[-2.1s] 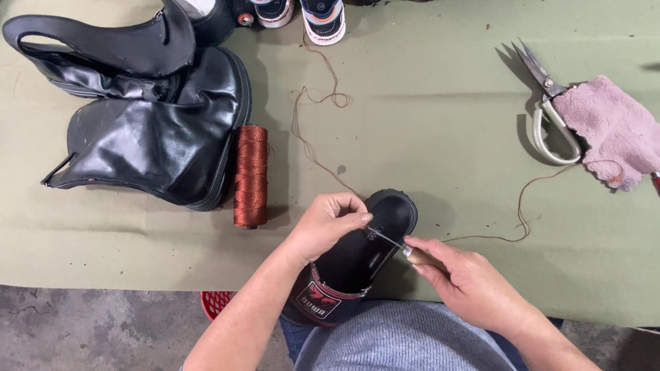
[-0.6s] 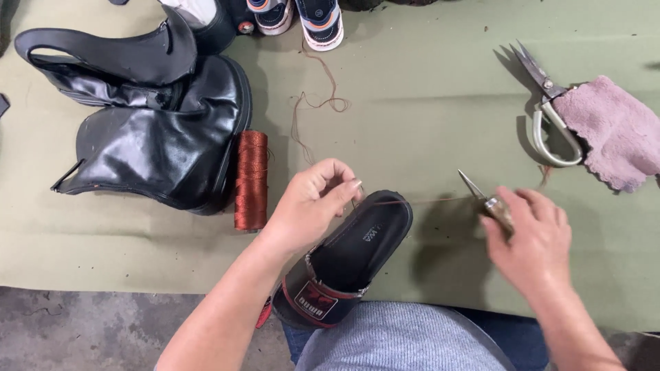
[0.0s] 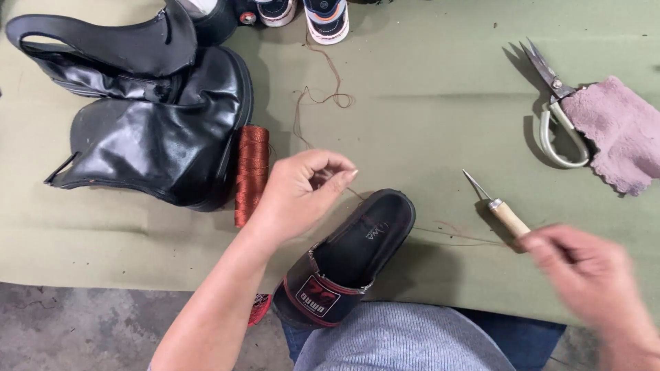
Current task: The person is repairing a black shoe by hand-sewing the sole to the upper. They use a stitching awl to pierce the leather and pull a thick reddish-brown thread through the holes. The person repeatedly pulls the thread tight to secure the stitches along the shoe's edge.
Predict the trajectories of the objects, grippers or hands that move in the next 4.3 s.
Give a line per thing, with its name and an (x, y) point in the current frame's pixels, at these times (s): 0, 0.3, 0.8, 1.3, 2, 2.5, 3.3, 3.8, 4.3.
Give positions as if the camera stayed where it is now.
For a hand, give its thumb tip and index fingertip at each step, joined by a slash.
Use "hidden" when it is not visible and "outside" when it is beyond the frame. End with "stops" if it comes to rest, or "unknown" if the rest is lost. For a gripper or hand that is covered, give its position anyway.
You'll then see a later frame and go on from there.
wooden-handled stitching awl: (499, 210) (499, 210) (499, 210) (499, 210) (499, 210) (499, 210) (499, 210) (499, 210) (474, 227)
length of reddish-brown thread: (359, 195) (361, 199) (368, 204) (363, 210) (370, 204) (376, 215) (370, 209) (375, 188) (377, 188)
left hand: (350, 176)/(351, 178) (364, 198)/(344, 219) (362, 193)/(366, 200) (323, 153)/(321, 156) (363, 185)/(360, 194) (378, 200)/(375, 210) (368, 182)/(363, 192) (357, 210)/(360, 214) (364, 226)/(363, 216)
right hand: (530, 244)/(525, 245) (539, 227)/(539, 212) (384, 247)/(386, 225) (386, 245)/(389, 236) (384, 263)/(382, 267) (378, 267)/(378, 270) (384, 248)/(389, 259) (537, 235)/(539, 229) (474, 244)/(476, 221)

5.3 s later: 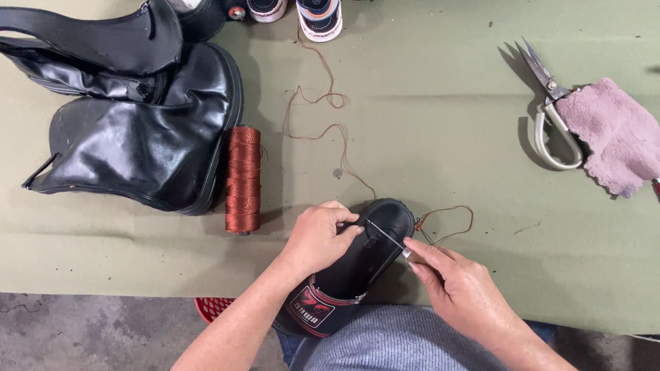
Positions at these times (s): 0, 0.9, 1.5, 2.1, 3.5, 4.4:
black slide sandal with red logo: (349, 268) (349, 268) (351, 269) (352, 270) (348, 288) (351, 282)
wooden-handled stitching awl: (410, 255) (402, 250) (397, 249) (404, 249) (408, 278) (408, 263)
length of reddish-brown thread: (372, 193) (372, 193) (372, 193) (372, 193) (351, 205) (351, 214)
left hand: (359, 229)/(360, 222) (357, 227)/(345, 239) (357, 227)/(346, 237) (359, 227)/(348, 238) (359, 215)/(360, 222) (356, 221)/(335, 248)
right hand: (417, 269)/(408, 242) (407, 260)/(392, 240) (401, 259)/(388, 238) (410, 243)/(390, 234) (420, 288)/(402, 260) (410, 275)/(402, 249)

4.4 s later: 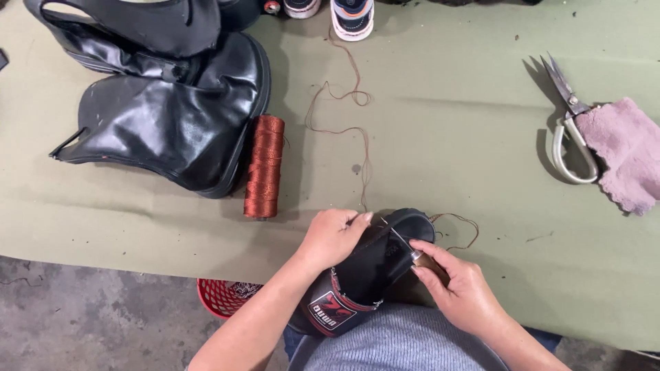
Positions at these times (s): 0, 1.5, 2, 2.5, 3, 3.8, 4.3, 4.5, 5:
wooden-handled stitching awl: (419, 258) (411, 256) (412, 255) (411, 255) (419, 262) (413, 264) (413, 266) (413, 265) (415, 271)
left hand: (369, 214)/(347, 238) (371, 203)/(375, 209) (373, 203)/(378, 209) (373, 204)/(377, 210) (372, 210)/(375, 214) (360, 219)/(366, 219) (385, 239)/(379, 222) (383, 236)/(373, 232) (383, 235)/(357, 230)

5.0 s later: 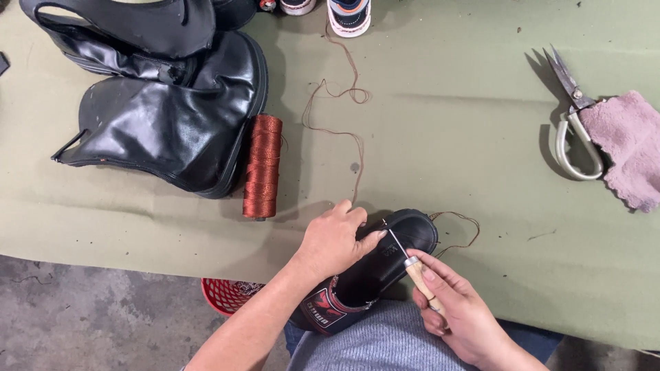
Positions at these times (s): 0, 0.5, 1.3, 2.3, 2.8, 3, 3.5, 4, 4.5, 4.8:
wooden-handled stitching awl: (416, 269) (423, 270) (459, 287) (446, 279) (449, 283) (453, 286) (447, 284) (442, 281) (436, 275) (469, 262)
length of reddish-brown thread: (355, 200) (355, 194) (397, 227) (395, 228) (391, 228) (392, 230) (393, 231) (391, 232) stops
left hand: (383, 234)/(357, 229) (385, 233)/(363, 214) (369, 231)/(364, 203) (393, 230)/(383, 235) (376, 224)/(379, 222) (366, 225)/(374, 227) (387, 226)/(381, 232) (383, 235)/(382, 237) (380, 237)/(383, 240) (369, 235)/(385, 240)
right hand: (425, 272)/(406, 253) (427, 289)/(418, 256) (450, 297)/(437, 266) (447, 287)/(431, 257) (449, 297)/(435, 263) (453, 301)/(438, 267) (449, 301)/(435, 266) (442, 293)/(429, 259) (437, 288)/(423, 256) (464, 275)/(455, 243)

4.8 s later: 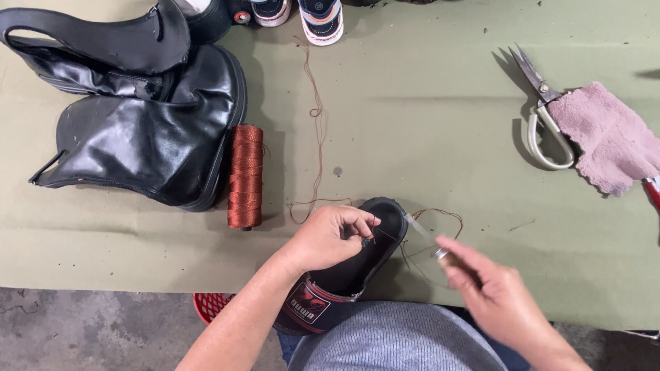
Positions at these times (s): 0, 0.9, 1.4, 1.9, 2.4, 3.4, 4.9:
wooden-handled stitching awl: (443, 256) (469, 235) stops
length of reddish-brown thread: (373, 236) (385, 233) (384, 264) (367, 219) (343, 195) (362, 214) (346, 194)
left hand: (354, 237)/(370, 241) (360, 236)/(370, 245) (375, 260)/(369, 260) (358, 203)/(347, 217) (338, 183)/(344, 189) (359, 197)/(356, 206) (343, 195)/(345, 196)
right hand: (449, 271)/(439, 239) (402, 236)/(405, 237) (382, 276)/(380, 270) unknown

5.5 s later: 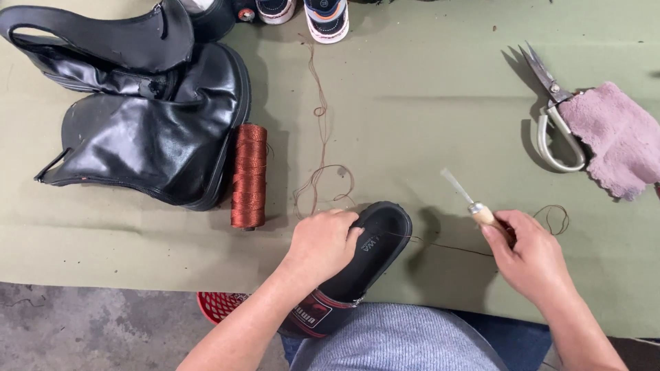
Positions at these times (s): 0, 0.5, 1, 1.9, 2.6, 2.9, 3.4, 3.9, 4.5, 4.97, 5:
wooden-handled stitching awl: (482, 213) (411, 256) (411, 256) (398, 248) (402, 242) (401, 237) (390, 229) (385, 235) (400, 254) (403, 261) (403, 261)
length of reddish-brown thread: (349, 196) (349, 196) (349, 196) (349, 196) (349, 196) (349, 196) (349, 196) (349, 196) (358, 205) (366, 209) (365, 208)
left hand: (358, 229)/(349, 234) (359, 227)/(349, 236) (359, 227)/(350, 235) (358, 225)/(349, 235) (357, 223)/(348, 236) (357, 222)/(349, 233) (354, 219)/(346, 232) (353, 219)/(349, 228) (355, 202)/(340, 224) (367, 203)/(365, 211) (366, 203)/(364, 211)
right hand: (486, 232)/(491, 226) (421, 275)/(421, 261) (417, 275)/(419, 254) (404, 269)/(395, 240) (401, 261)/(394, 235) (402, 254)/(393, 232) (404, 257)/(383, 234) (387, 257)/(382, 229) (405, 266)/(393, 246) stops

